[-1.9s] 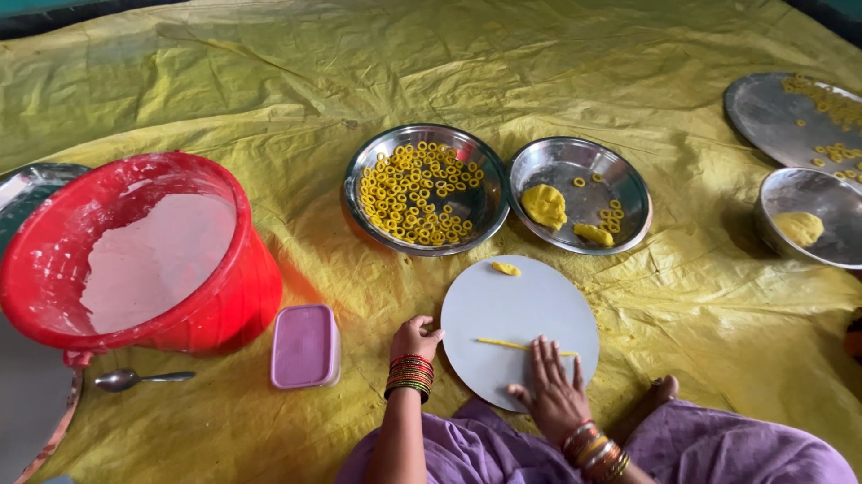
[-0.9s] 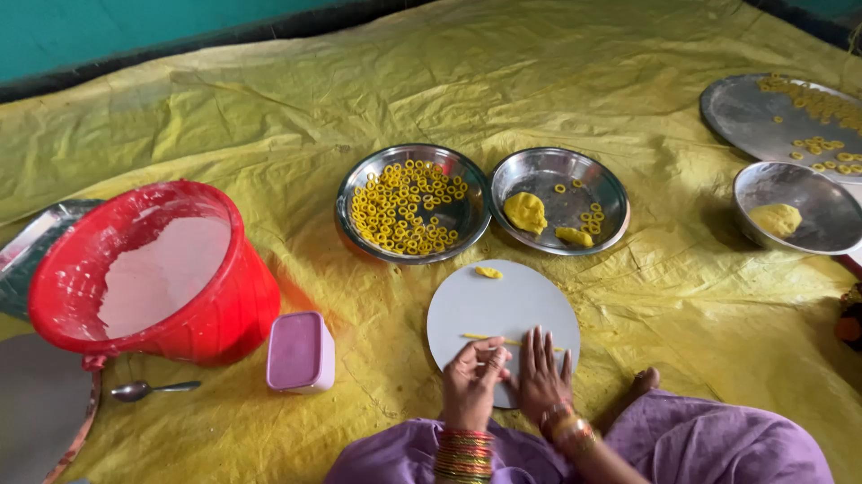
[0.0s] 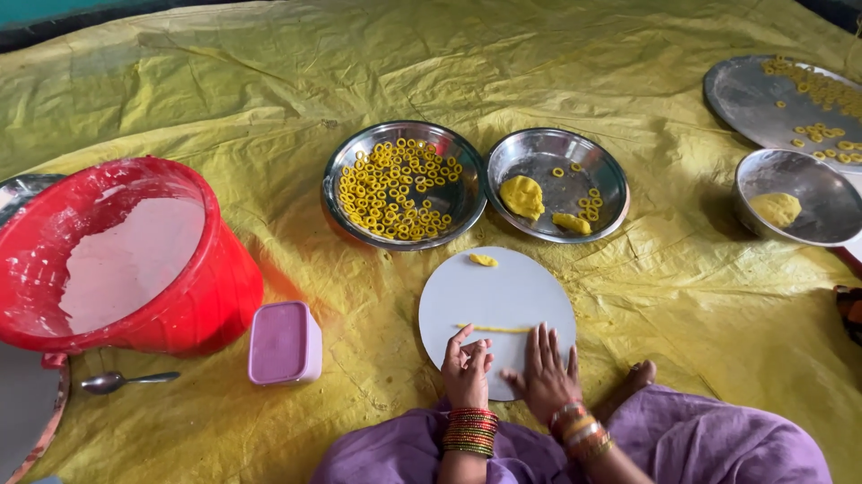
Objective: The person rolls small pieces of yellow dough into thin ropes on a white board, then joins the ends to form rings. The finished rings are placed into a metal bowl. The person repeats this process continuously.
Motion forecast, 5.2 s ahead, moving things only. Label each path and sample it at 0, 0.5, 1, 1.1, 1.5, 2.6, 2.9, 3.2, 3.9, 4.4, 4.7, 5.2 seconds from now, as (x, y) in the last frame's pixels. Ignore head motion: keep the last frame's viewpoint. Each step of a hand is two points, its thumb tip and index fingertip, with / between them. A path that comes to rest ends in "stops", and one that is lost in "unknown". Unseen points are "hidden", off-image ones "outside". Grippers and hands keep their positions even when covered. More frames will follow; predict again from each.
thin yellow dough rope: (509, 329) (509, 331) (507, 312) (509, 332) (509, 310) (502, 358) (501, 329) (497, 354) (509, 316) (509, 313) (510, 340) (504, 336)
left hand: (481, 341)/(472, 328) (476, 345)/(467, 332) (476, 347)/(471, 334) (479, 347)/(473, 334) (475, 349)/(470, 336) (420, 345)/(399, 332) (423, 345)/(403, 332) (428, 343)/(410, 329) (443, 343)/(425, 330) (446, 344)/(428, 331) (434, 342)/(416, 330) (437, 343)/(418, 331)
right hand: (502, 369)/(537, 327) (509, 373)/(541, 328) (489, 330)/(519, 291) (490, 369)/(518, 325) (487, 325)/(520, 291) (432, 345)/(439, 296) (428, 289)/(450, 247) (427, 349)/(430, 300) (448, 279)/(469, 235) (450, 279)/(472, 237) (452, 332)/(469, 280) (475, 288)/(492, 240)

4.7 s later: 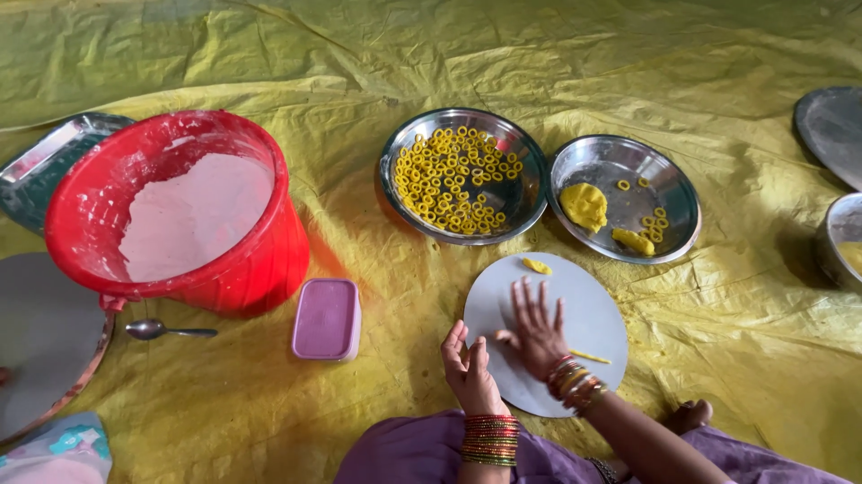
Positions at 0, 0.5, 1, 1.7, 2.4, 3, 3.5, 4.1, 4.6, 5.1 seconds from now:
thin yellow dough rope: (555, 348) (548, 343) (543, 338) (554, 330) (535, 351) (550, 322) (559, 312) (558, 319) (553, 348) (549, 343)
left hand: (481, 338)/(462, 323) (482, 340)/(462, 325) (487, 339)/(468, 324) (488, 336)/(475, 322) (494, 336)/(481, 322) (497, 337)/(486, 321) (499, 337)/(489, 321) (501, 338)/(490, 322) (498, 337)/(485, 322) (493, 342)/(469, 324)
right hand: (495, 330)/(519, 281) (524, 289)/(549, 244) (524, 306)/(549, 261) (547, 279)/(568, 235) (527, 347)/(543, 298) (562, 284)/(585, 249) (547, 334)/(583, 294) (560, 350)/(599, 310) (588, 405)/(611, 358) (529, 392)/(559, 340)

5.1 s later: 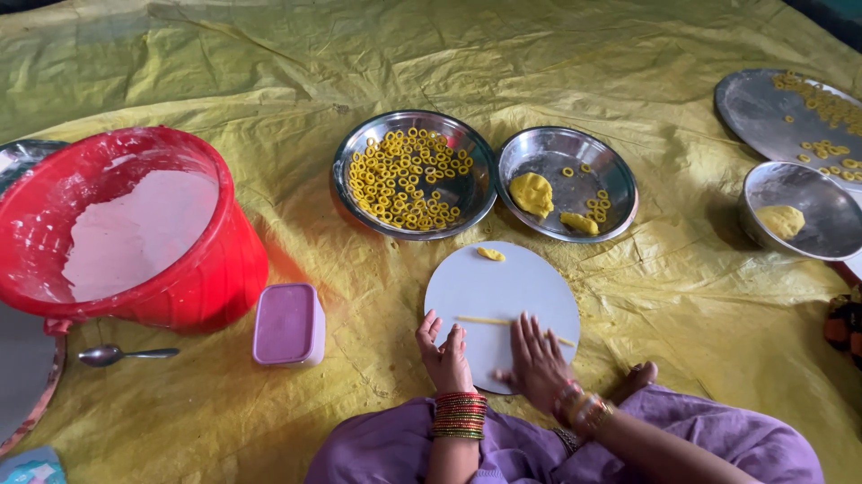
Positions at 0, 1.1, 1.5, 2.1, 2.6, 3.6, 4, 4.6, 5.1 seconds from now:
thin yellow dough rope: (509, 323) (506, 332) (509, 339) (512, 326) (488, 340) (487, 340) (482, 324) stops
left hand: (455, 325)/(431, 312) (379, 331)/(374, 315) (354, 336)/(350, 323) (372, 333)/(365, 321) (391, 330)/(380, 319) (451, 333)/(449, 330) (460, 312)/(461, 300) (479, 317)/(480, 302) (482, 316)/(484, 294)
right hand: (493, 371)/(518, 319) (535, 346)/(570, 302) (451, 373)/(474, 317) (436, 329)/(466, 286) (502, 348)/(504, 309) (501, 344)/(495, 321) (488, 345)/(486, 326) (486, 333)/(479, 327) (491, 329)/(480, 324)

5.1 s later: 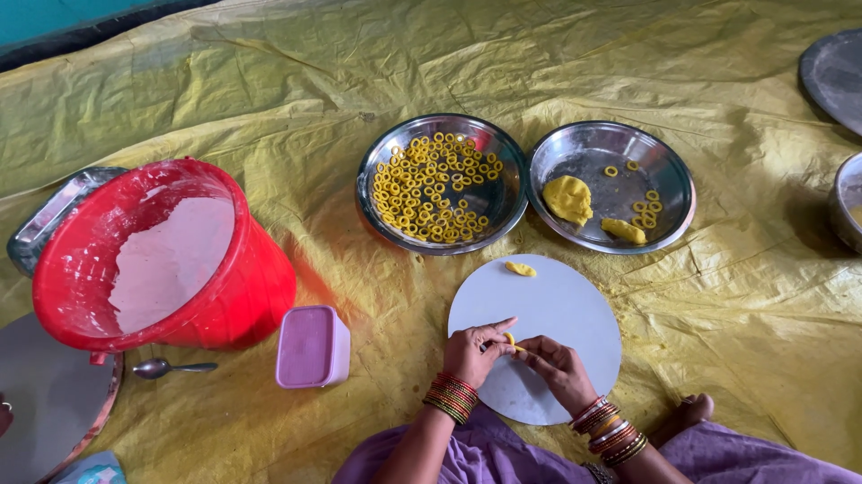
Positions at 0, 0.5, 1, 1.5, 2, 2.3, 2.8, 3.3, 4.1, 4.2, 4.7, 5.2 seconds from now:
thin yellow dough rope: (516, 350) (521, 346) (511, 360) (520, 375) (520, 375) (520, 375) (520, 375) (549, 385) (536, 389) (535, 384) (529, 354) (527, 348)
small yellow dough ring: hidden (494, 329) (491, 325) (505, 340) (511, 355) (508, 357) (507, 346) (604, 241) (617, 175) stops
left hand: (512, 345)/(514, 320) (497, 329)/(488, 300) (491, 327)/(484, 306) (497, 342)/(500, 313) (502, 345)/(512, 328) (495, 341)/(496, 322) (498, 360)/(486, 351) (520, 388)/(516, 360) (522, 385)/(521, 377) (529, 382)/(527, 367) (525, 357)/(525, 344) (524, 342)/(516, 320)
right hand: (525, 355)/(515, 348) (531, 351)/(519, 348) (514, 371)/(511, 361) (527, 355)/(520, 339) (526, 360)/(517, 353) (529, 359)/(522, 353) (514, 346)/(508, 329) (594, 248)/(597, 230) (548, 398)/(540, 360) (543, 397)/(538, 375) (531, 382)/(519, 365) (532, 354)/(519, 350)

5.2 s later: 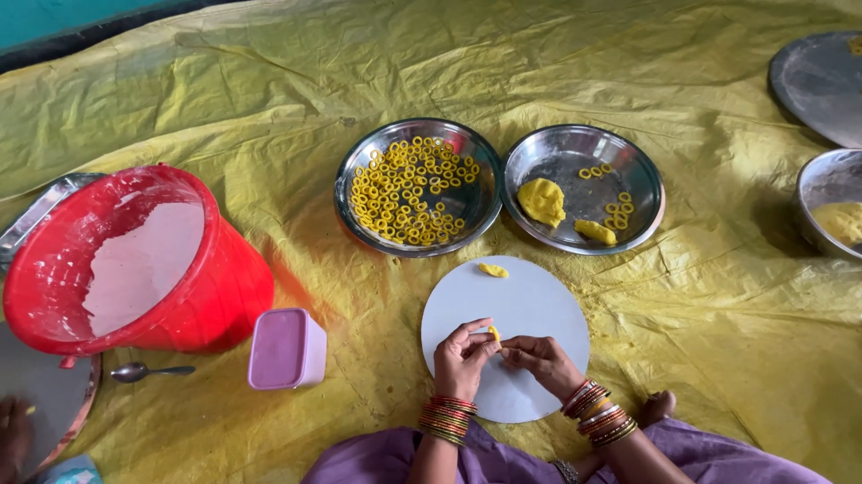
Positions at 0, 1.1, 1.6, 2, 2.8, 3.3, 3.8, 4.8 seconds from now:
thin yellow dough rope: (502, 348) (531, 359) hidden hidden (519, 360) (519, 360) (519, 360) (506, 344)
small yellow dough ring: (493, 333) (488, 334) (496, 338) (502, 344) (505, 345) (507, 347) (582, 231) (618, 182)
left hand: (497, 343)/(490, 321) (481, 339)/(482, 321) (492, 344)/(492, 330) (497, 347)/(499, 335) (498, 347)/(499, 331) (487, 335)/(494, 322) (496, 365)/(493, 339) (495, 340)/(496, 334)
right hand: (508, 355)/(496, 350) (510, 359)/(515, 349) (505, 354)/(507, 340) (505, 354)/(519, 335) (526, 325)/(510, 324) (517, 337)/(505, 345) (597, 279)/(583, 264) (519, 354)/(512, 347)

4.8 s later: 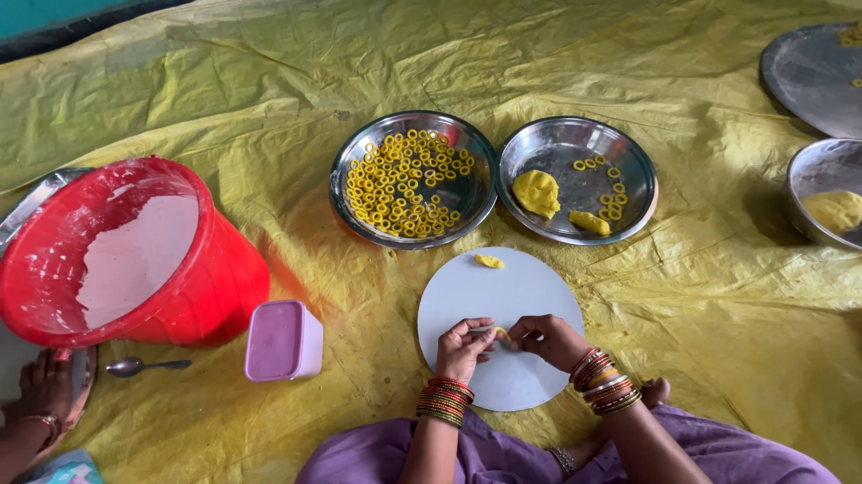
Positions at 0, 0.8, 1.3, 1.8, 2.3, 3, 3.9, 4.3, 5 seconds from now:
left hand: (492, 331)/(493, 324) (502, 332)/(500, 306) (510, 341)/(514, 312) (499, 332)/(502, 320) (497, 331)/(499, 322) (499, 329)/(503, 320) (499, 329)/(499, 311) stops
right hand: (517, 344)/(510, 337) (517, 332)/(509, 331) (522, 336)/(522, 315) (532, 321)/(526, 317) (523, 332)/(526, 325) (521, 320)/(512, 323) (524, 309)/(509, 325) (516, 322)/(508, 330) (517, 330)/(511, 335)

